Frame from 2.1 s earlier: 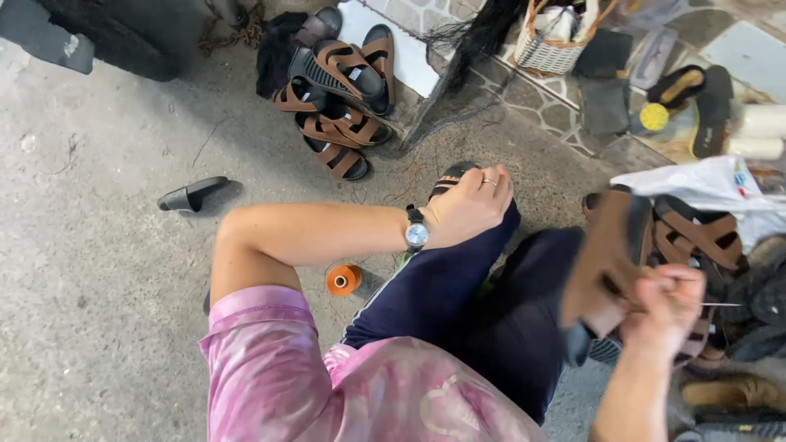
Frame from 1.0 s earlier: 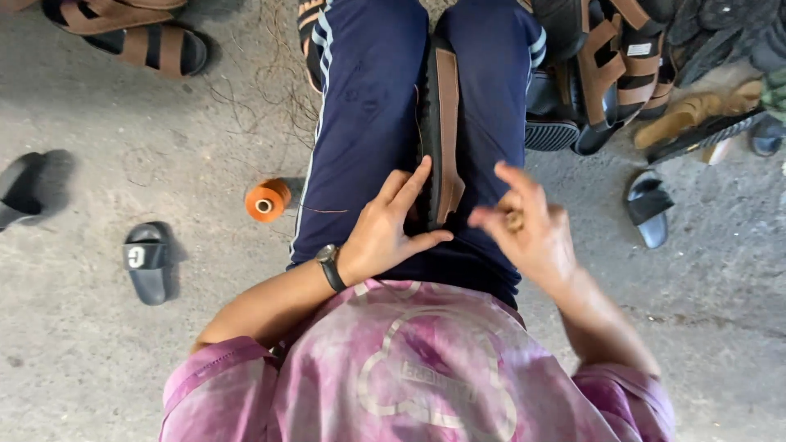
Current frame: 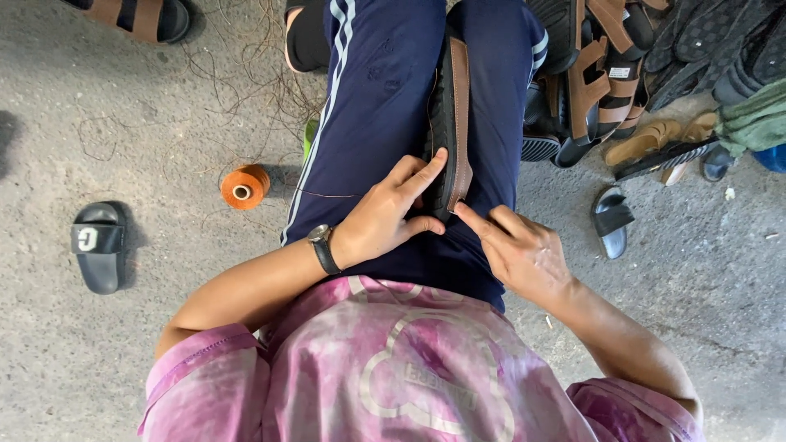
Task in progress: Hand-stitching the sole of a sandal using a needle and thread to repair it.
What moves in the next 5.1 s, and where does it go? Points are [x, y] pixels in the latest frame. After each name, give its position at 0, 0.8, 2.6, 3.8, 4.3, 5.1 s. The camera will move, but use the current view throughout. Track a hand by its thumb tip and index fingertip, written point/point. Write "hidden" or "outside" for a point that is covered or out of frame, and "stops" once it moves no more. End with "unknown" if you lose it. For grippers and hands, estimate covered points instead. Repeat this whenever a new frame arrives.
brown sandal with black sole: [450, 129] [446, 125] [462, 129] [455, 124] [438, 122] [473, 113]
stitching awl with wooden handle: [481, 222] [460, 209] hidden [477, 213] [468, 215] [502, 249]
orange thread strand: [329, 195] [329, 195] [405, 208] hidden [428, 203] [354, 210]
left hand: [441, 230]/[443, 151] [445, 233]/[447, 154] [401, 213]/[397, 199] [451, 219]/[450, 167] [429, 210]/[437, 205] [469, 238]/[454, 244]
right hand: [489, 230]/[455, 206] [453, 220]/[456, 194] [689, 244]/[692, 258] [477, 218]/[456, 194] [457, 220]/[468, 201] [470, 250]/[470, 239]

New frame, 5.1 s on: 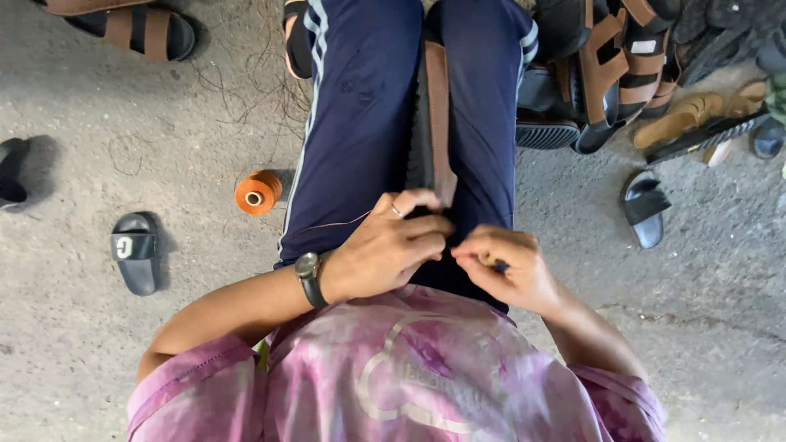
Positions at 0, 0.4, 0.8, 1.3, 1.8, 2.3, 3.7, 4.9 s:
brown sandal with black sole: [432, 129] [439, 141] [432, 166] [432, 166] [435, 156] [438, 152] stops
stitching awl with wooden handle: [489, 259] [482, 261] [475, 264] [471, 264] [470, 240] [450, 233] hidden [477, 226]
orange thread strand: [338, 223] [485, 232] [441, 250] [420, 206] [327, 193] [329, 198] hidden [342, 185]
left hand: [448, 251]/[435, 256] [439, 243]/[459, 195] [405, 253]/[393, 235] [437, 137]/[444, 170] [424, 250]/[421, 193] [435, 247]/[427, 200] [435, 259]/[421, 230] [440, 245]/[426, 192]
right hand: [457, 260]/[455, 249] [698, 271]/[713, 250] [479, 277]/[479, 220] [451, 259]/[440, 257] [475, 244]/[445, 226] [452, 239]/[445, 225] unknown

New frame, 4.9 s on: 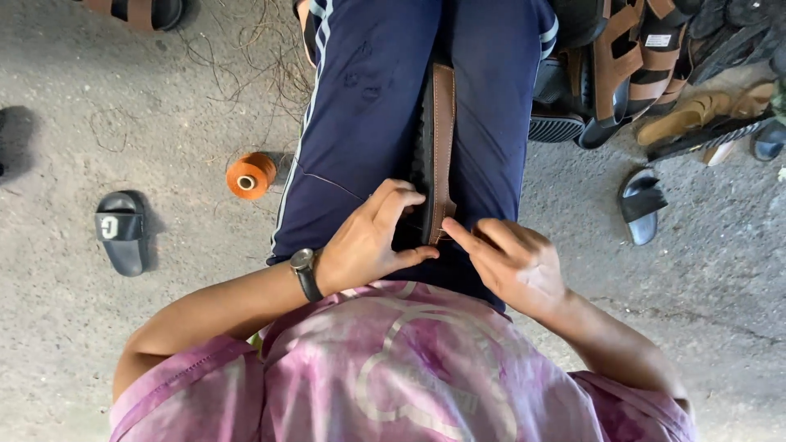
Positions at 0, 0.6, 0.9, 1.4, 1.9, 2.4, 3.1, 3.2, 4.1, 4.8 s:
stitching awl with wooden handle: [473, 236] [452, 231] [458, 242] [506, 246] [482, 240] [456, 246] [447, 237] [450, 237] hidden [572, 278]
orange thread strand: [334, 185] [325, 190] [311, 215] [459, 241] [299, 240] [297, 243] [297, 252] [298, 248] [480, 249] [483, 239]
left hand: [433, 252]/[422, 198] [436, 252]/[427, 201] [421, 258]/[403, 254] [423, 233]/[426, 226] [429, 248]/[427, 208] [415, 265]/[404, 262] [414, 235]/[415, 223] [412, 234]/[415, 227] [442, 279]/[430, 265] [450, 216]/[468, 243]
right hand: [479, 238]/[446, 221] [459, 246]/[447, 226] [451, 247]/[454, 224] [506, 257]/[474, 230] [484, 245]/[452, 227] [457, 247]/[445, 225] [451, 244]/[446, 226] [448, 245]/[448, 226] [701, 274]/[718, 273] [519, 273]/[512, 247]

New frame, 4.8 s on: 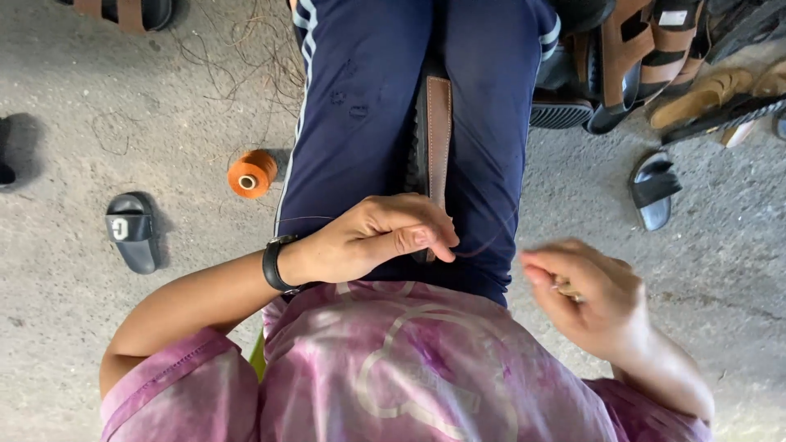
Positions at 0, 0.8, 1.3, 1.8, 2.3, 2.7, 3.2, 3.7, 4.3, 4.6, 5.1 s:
brown sandal with black sole: [432, 153] [432, 153] [431, 155] [427, 154] [419, 156] [421, 163] [427, 164] [430, 163] [438, 179] [428, 163] [433, 162]
stitching awl with wooden handle: [565, 289] [473, 240] [463, 235] [455, 242] [442, 233] [447, 239] [469, 251] [460, 246] [498, 310] [494, 293] [487, 267]
orange thread strand: [473, 250] [394, 217] [321, 199] [318, 195] [318, 195] [299, 249] [322, 220] [328, 221] [475, 254] [468, 226] [430, 232]
left hand: [433, 237]/[454, 262] [361, 175]/[359, 150] [431, 251]/[421, 205] [436, 256]/[422, 205] [420, 252]/[400, 216] [409, 243]/[403, 220] [432, 263]/[432, 266] [440, 268]/[428, 271] [456, 328]/[459, 306] [413, 259]/[398, 219] [427, 157]/[437, 199]
right hand: [512, 282]/[504, 257] [482, 237]/[445, 228] [467, 246]/[444, 227] [463, 250]/[439, 228] [443, 243]/[435, 222] [443, 244]/[445, 226] [481, 258]/[464, 249] [468, 257]/[461, 239] [458, 316]/[453, 310] outside [461, 261]/[451, 259]

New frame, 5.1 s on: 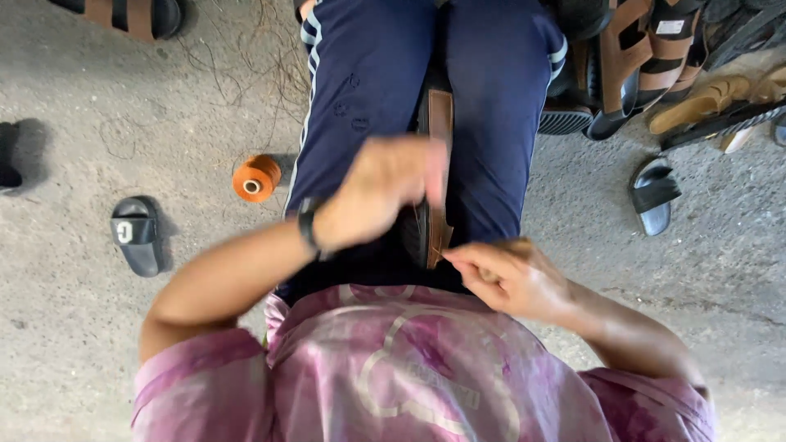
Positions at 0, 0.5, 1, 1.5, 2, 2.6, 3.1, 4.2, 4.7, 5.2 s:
stitching awl with wooden handle: [488, 273] [472, 243] [451, 243] [449, 257] [461, 257] [480, 275] [462, 244] [454, 241] [489, 264] [486, 251]
orange thread strand: [432, 239] [332, 201] [326, 200] [297, 265] [321, 259] [442, 265] [390, 183] [292, 248] [326, 232] [479, 236]
left hand: [429, 168]/[439, 207] [425, 261]/[418, 201] [437, 259]/[426, 205] [415, 264]/[408, 244] [427, 291]/[424, 294] [418, 264]/[410, 278] [379, 113]/[367, 143] [408, 249]/[414, 248] [435, 271]/[440, 275] [434, 278]/[419, 230]
right hand: [463, 267]/[453, 265] [478, 243]/[444, 229] [452, 248]/[446, 233] [457, 263]/[445, 245] [475, 274]/[461, 264] [461, 292]/[456, 251] [457, 252]/[445, 230] [452, 252]/[453, 229] [488, 279]/[467, 270] [712, 221]/[711, 234]

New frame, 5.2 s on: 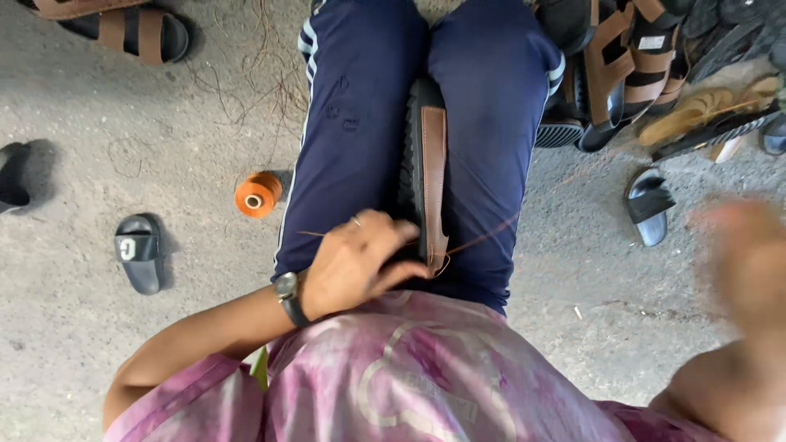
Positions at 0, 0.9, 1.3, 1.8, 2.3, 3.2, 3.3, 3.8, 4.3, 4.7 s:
brown sandal with black sole: [426, 174] [427, 166] [428, 169] [425, 166] [429, 169] [431, 158] [431, 158] [431, 158] [429, 165] [428, 168]
stitching awl with wooden handle: [478, 250] [471, 228] [469, 230] [448, 234] [489, 248] [504, 258] [502, 249] [470, 218] [449, 226] [445, 225]
orange thread strand: [473, 241] [316, 179] [326, 197] [293, 237] [326, 220] [449, 243] [440, 234] [326, 179] [322, 193] [303, 232]
left hand: [427, 278]/[412, 230] [404, 229]/[401, 173] [424, 251]/[417, 200] [398, 236]/[410, 232] [437, 250]/[447, 252] [416, 199]/[441, 226] [435, 170]/[447, 199] [417, 244]/[410, 176] [431, 244]/[417, 188] [408, 240]/[408, 231]
right hand: [697, 220]/[698, 232] [471, 232]/[438, 220] [481, 231]/[445, 221] [447, 244]/[442, 223] [494, 266]/[462, 254] [477, 259]/[460, 251] [473, 248]/[455, 246] [473, 223]/[439, 211] [455, 229]/[433, 216] [452, 239]/[445, 217]

